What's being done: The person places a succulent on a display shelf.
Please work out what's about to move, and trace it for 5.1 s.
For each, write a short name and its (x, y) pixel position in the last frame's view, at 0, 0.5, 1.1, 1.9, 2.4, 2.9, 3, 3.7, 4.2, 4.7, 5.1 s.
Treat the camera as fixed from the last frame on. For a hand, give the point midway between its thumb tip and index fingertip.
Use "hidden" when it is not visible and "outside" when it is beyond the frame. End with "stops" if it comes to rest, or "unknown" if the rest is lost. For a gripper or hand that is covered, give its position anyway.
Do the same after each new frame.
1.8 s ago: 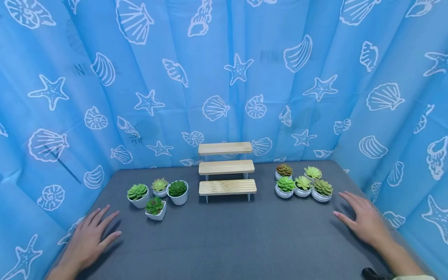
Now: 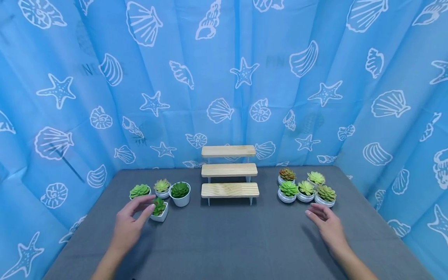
bright green succulent in white ribbed pot: (288, 192) (288, 192) (288, 192) (288, 192) (287, 190) (286, 189) (287, 189) (279, 190) (275, 178) (269, 154) (257, 143)
left hand: (158, 200) (174, 192) (189, 186) (204, 190) stops
right hand: (313, 207) (304, 203) (299, 197) (296, 193) (294, 192) (292, 191) (292, 192) (285, 191) (280, 180) (274, 155) (262, 144)

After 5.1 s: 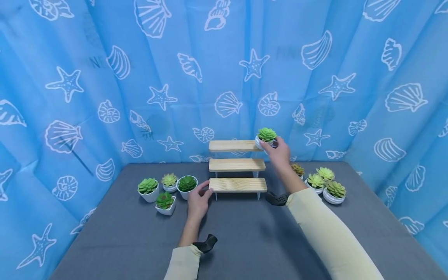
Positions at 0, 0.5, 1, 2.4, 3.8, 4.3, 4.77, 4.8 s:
bright green succulent in white ribbed pot: (266, 138) (257, 137) stops
right hand: (271, 139) (263, 137) (261, 136) (279, 174) (300, 181) (299, 177) (297, 172) (297, 171)

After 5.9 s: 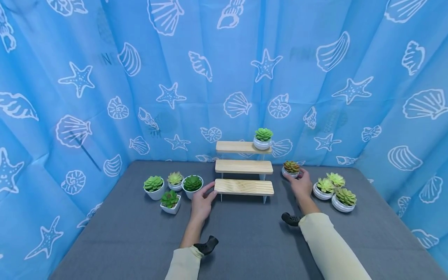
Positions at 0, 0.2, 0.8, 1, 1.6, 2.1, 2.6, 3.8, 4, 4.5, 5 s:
reddish-brown succulent in white ribbed pot: (291, 170) (291, 170) (291, 170) (290, 171) (287, 177) (287, 183) (287, 183) (276, 162) (270, 161) (264, 161) (256, 160)
right hand: (300, 172) (299, 171) (298, 171) (297, 171) (293, 178) (293, 184) (294, 182) (282, 162) (277, 161) (270, 161) (262, 161)

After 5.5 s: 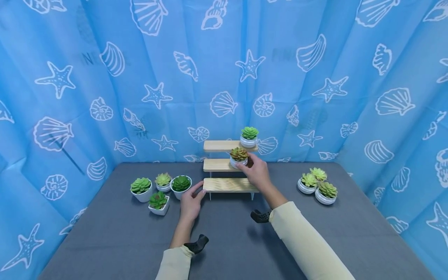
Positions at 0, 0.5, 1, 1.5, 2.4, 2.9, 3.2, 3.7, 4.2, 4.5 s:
right hand: (244, 159) (241, 159) (239, 158) (239, 158) (242, 159) (257, 165) (270, 173) (284, 183) (296, 194) (304, 195)

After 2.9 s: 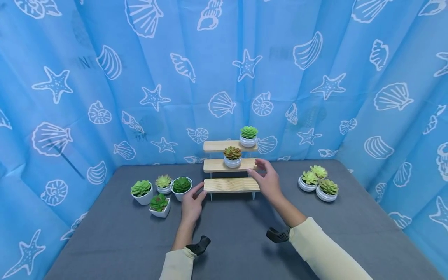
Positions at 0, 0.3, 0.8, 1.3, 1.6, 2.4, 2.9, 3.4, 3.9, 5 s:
right hand: (257, 164) (270, 172) (284, 182) (296, 192) (305, 193) (333, 185) (334, 183) (333, 186) (332, 188) (333, 194)

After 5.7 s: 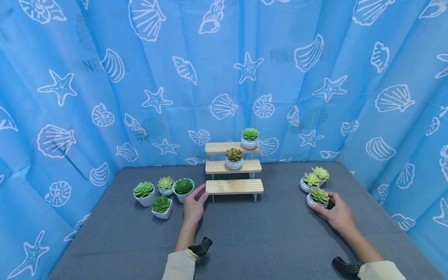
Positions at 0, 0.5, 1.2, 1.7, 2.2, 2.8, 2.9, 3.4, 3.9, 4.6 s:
olive green succulent in white ribbed pot: (318, 198) (303, 197) (286, 185) (276, 170) (268, 161) (259, 159) (258, 158) (256, 157) stops
right hand: (323, 199) (308, 198) (291, 185) (282, 170) (272, 161) (264, 160) (263, 160) (261, 159) stops

